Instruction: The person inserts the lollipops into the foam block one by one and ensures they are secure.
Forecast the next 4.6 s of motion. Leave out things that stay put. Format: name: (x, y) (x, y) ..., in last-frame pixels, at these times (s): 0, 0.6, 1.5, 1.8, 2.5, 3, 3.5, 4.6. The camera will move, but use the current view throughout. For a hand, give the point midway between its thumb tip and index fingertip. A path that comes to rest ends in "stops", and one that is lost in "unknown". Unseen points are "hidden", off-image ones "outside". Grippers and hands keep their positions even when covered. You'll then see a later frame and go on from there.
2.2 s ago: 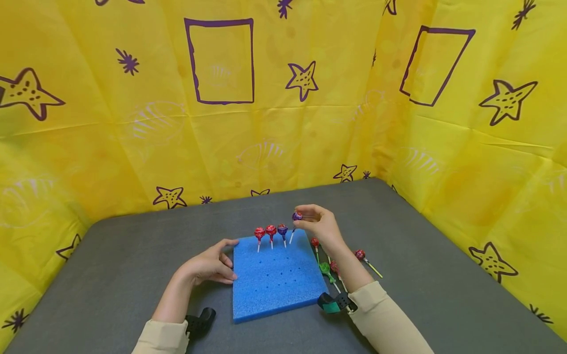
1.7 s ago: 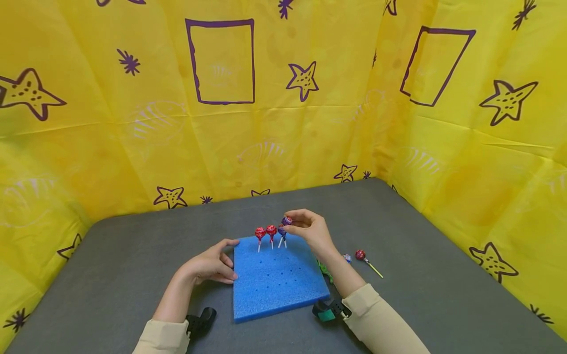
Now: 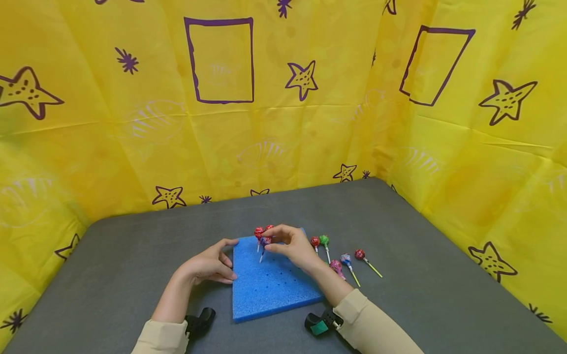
right hand: (260, 242) (258, 243) (261, 241) (263, 238) (279, 224) (300, 212) (313, 213) (322, 231)

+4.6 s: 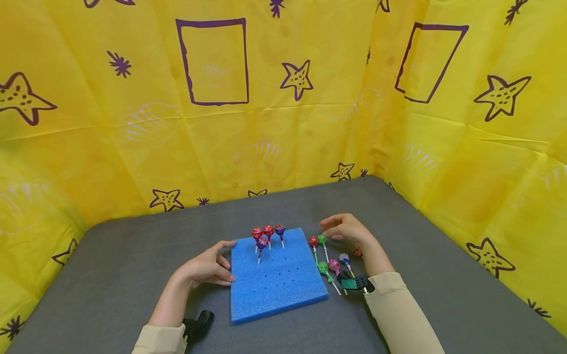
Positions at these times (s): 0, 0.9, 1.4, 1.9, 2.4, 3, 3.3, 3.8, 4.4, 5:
green lollipop with white stick: (322, 240) (321, 240) (321, 240) (322, 237) (322, 228) (321, 219) (320, 216) (316, 214) (307, 215) (298, 218)
right hand: (320, 231) (317, 239) (317, 240) (318, 236) (318, 228) (317, 218) (316, 215) (311, 213) (302, 215) (293, 217)

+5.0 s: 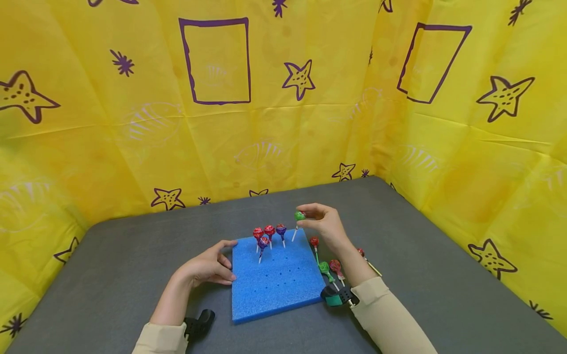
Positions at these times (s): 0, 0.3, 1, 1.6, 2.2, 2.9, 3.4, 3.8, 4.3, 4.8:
green lollipop with white stick: (299, 217) (289, 223) (279, 234) (277, 238) (274, 241) stops
right hand: (294, 217) (284, 223) (274, 234) (271, 237) (269, 240) (268, 242) (269, 241) (270, 238) (275, 232) (287, 223)

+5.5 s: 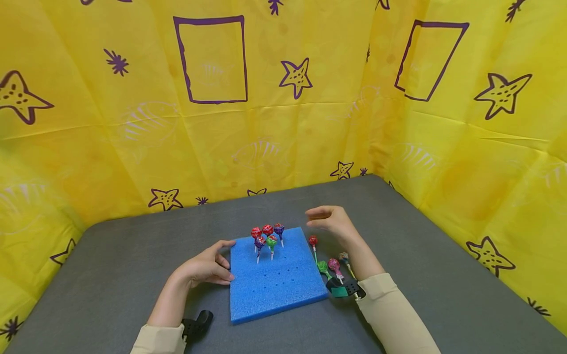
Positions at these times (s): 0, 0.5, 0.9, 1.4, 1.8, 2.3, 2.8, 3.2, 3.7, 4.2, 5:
red lollipop with green stick: (313, 242) (313, 242) (313, 242) (313, 242) (312, 241) (312, 240) (313, 238) (313, 229) (312, 221) (309, 219) (300, 222)
right hand: (304, 220) (311, 223) (309, 231) (309, 236) (307, 239) (307, 240) (308, 238) (308, 229) (307, 221) (304, 219) (295, 221)

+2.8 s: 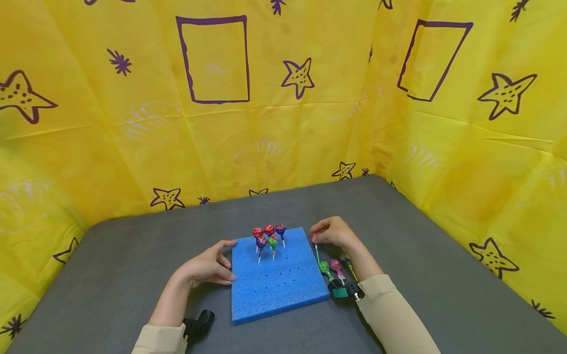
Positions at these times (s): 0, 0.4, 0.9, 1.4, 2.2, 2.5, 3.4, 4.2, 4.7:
red lollipop with green stick: (315, 238) (315, 229) (313, 222) (311, 220) (302, 223) (296, 226) (287, 234) stops
right hand: (309, 238) (310, 230) (308, 222) (305, 219) (297, 222) (291, 226) (281, 233) (279, 236) (279, 237)

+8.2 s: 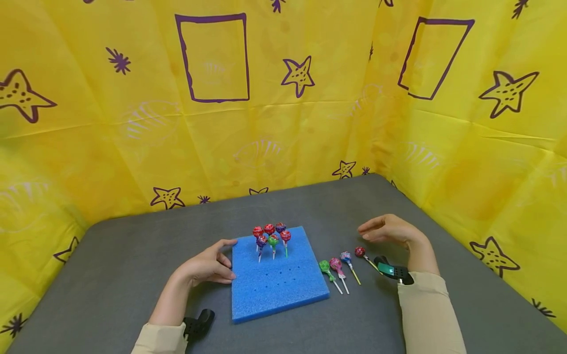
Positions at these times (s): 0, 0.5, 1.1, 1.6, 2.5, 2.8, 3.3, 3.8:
red lollipop with yellow stick: (361, 253) (359, 253) (359, 251) (359, 250) (349, 230) (344, 224) (330, 215) (315, 215)
right hand: (359, 235) (358, 249) (354, 253) (354, 252) (345, 229) (341, 223) (326, 215) (311, 215)

